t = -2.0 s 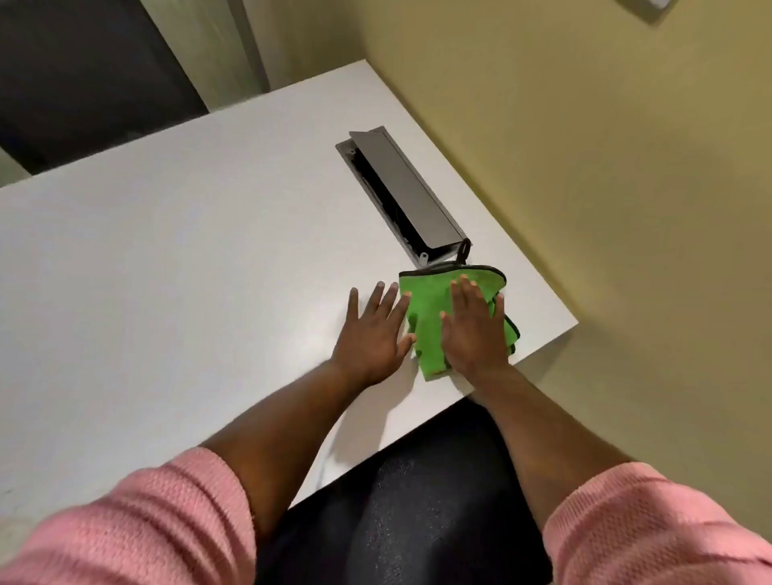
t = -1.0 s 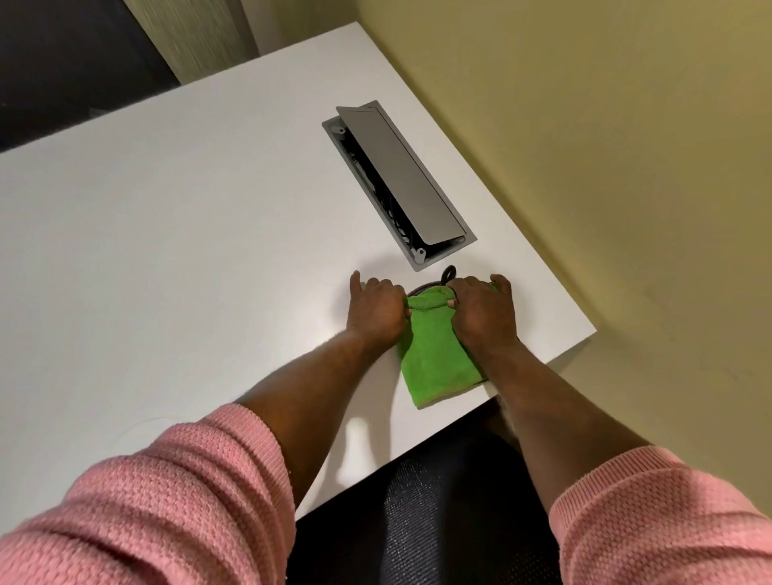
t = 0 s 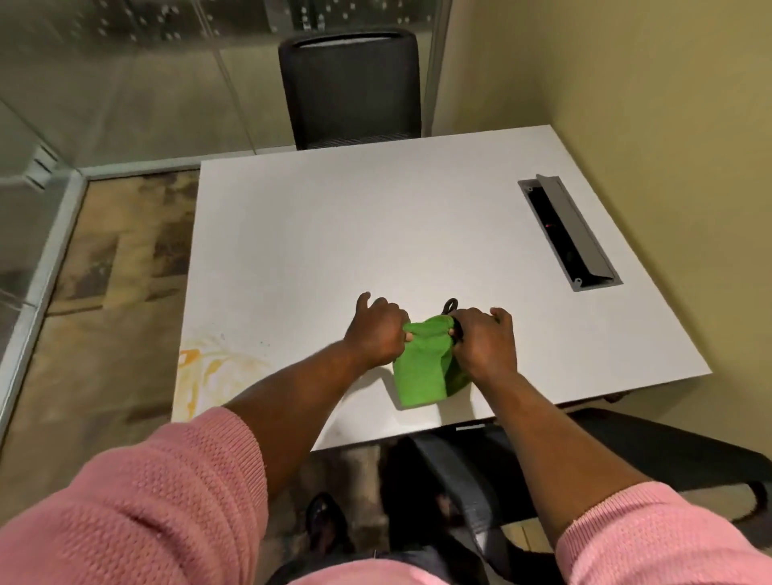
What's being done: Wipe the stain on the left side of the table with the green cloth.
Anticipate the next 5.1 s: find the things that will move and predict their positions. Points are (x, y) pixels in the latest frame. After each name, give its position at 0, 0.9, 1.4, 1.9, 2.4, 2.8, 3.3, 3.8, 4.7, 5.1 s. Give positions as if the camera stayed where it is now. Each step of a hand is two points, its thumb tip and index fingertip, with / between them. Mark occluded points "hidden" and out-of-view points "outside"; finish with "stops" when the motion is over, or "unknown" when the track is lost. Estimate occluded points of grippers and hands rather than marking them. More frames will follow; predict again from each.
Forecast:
green cloth with black trim: (426, 359) (320, 417) (338, 398) (364, 411) (341, 391) (321, 403) (307, 392) (294, 374) (287, 396) (281, 401)
left hand: (408, 331)/(402, 330) (293, 406)/(291, 383) (356, 398)/(333, 369) (403, 409)/(358, 378) (362, 379)/(335, 359) (343, 390)/(317, 370) (327, 381)/(300, 364) (313, 358)/(286, 343) (304, 385)/(276, 370) (295, 387)/(269, 372)
right hand: (463, 339)/(451, 329) (344, 397)/(333, 373) (385, 380)/(370, 353) (393, 359)/(380, 342) (385, 362)/(379, 337) (351, 362)/(342, 343) (353, 364)/(344, 341) (351, 367)/(343, 340) (329, 355)/(328, 328) (330, 357)/(329, 329)

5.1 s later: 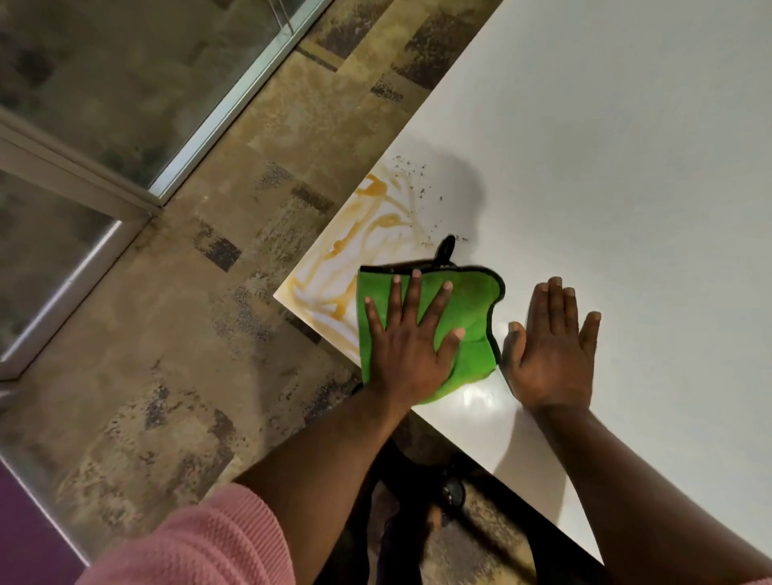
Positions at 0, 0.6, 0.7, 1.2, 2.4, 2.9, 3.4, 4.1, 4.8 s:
green cloth with black trim: (427, 328) (430, 352) (451, 324) (462, 268) (500, 243) (506, 231) (510, 236) (459, 179) (411, 194)
left hand: (454, 328)/(440, 283) (462, 350)/(449, 303) (479, 331)/(469, 284) (495, 283)/(473, 241) (440, 336)/(406, 286) (446, 336)/(419, 286) (446, 337)/(421, 288) (444, 336)/(422, 285) (444, 338)/(423, 295)
right hand: (523, 328)/(552, 291) (524, 326)/(553, 290) (524, 326)/(552, 290) (533, 331)/(551, 291) (436, 258)/(472, 214) (435, 238)/(471, 194) (449, 241)/(472, 194) (407, 183)/(415, 145) (359, 222)/(353, 179)

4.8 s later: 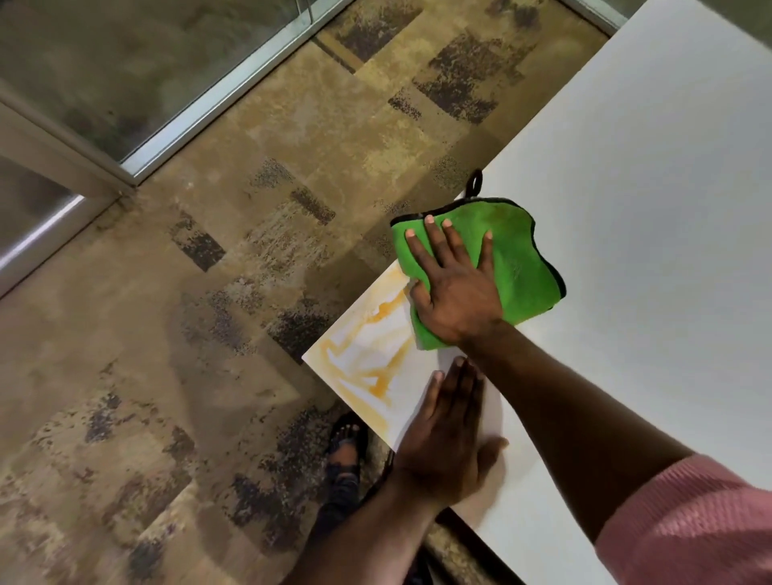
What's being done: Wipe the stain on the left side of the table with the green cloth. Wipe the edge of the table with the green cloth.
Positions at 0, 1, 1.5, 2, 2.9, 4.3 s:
green cloth with black trim: (476, 268) (473, 268) (456, 281) (432, 313) (389, 373) (398, 408)
left hand: (495, 433)/(473, 377) (529, 282)/(519, 235) (507, 282)/(494, 240) (479, 306)/(462, 261) (437, 364)/(405, 322) (443, 457)/(378, 448)
right hand: (413, 287)/(411, 237) (541, 330)/(565, 293) (535, 327)/(565, 292) (509, 351)/(530, 311) (489, 347)/(528, 309) (477, 347)/(528, 306)

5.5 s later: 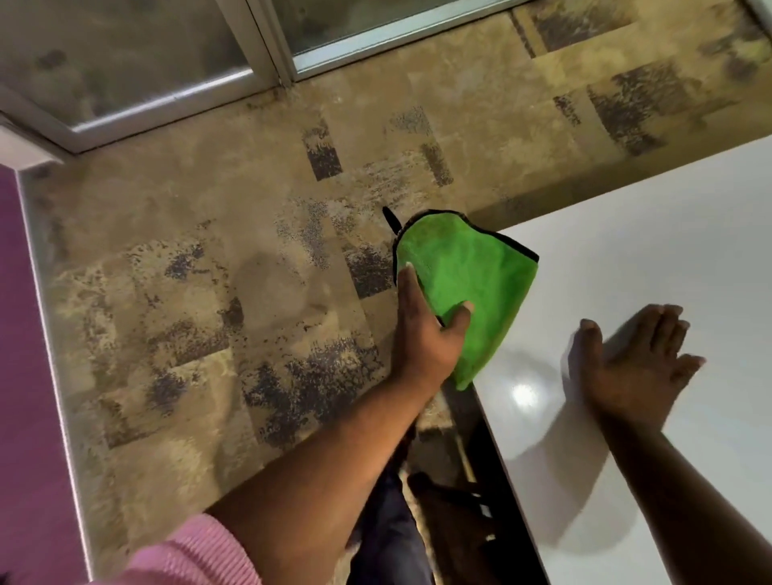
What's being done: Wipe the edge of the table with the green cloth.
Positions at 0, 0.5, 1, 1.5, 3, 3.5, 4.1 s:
green cloth with black trim: (464, 283) (468, 279) (464, 253) (544, 235) (605, 222) (575, 230) (483, 290)
left hand: (464, 307)/(406, 272) (473, 302)/(425, 285) (448, 271)/(437, 254) (510, 247)/(508, 225) (585, 226)/(577, 195) (541, 239)/(554, 194) (488, 341)/(486, 298)
right hand: (596, 324)/(662, 308) (533, 315)/(567, 282) (532, 311)/(569, 280) (529, 311)/(563, 290) (523, 313)/(568, 277) (528, 312)/(567, 283) (577, 323)/(603, 291)

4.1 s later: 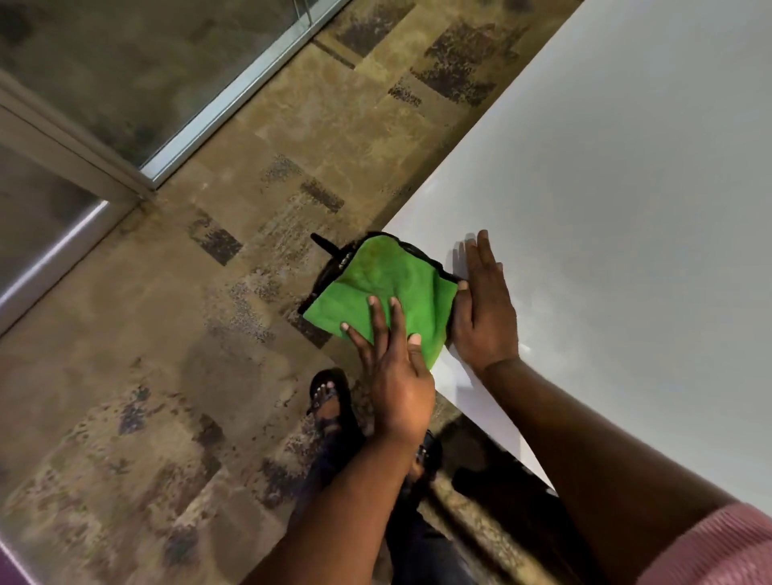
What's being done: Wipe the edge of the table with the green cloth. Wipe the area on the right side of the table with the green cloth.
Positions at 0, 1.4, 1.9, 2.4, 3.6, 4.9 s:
green cloth with black trim: (386, 296) (540, 343) (528, 352) (659, 388) outside outside
left hand: (414, 337)/(393, 301) (520, 292)/(536, 258) (506, 279)/(516, 282) (660, 298)/(663, 305) outside outside
right hand: (471, 282)/(479, 243) (594, 343)/(615, 297) (592, 353)/(589, 348) (767, 468)/(762, 436) outside outside

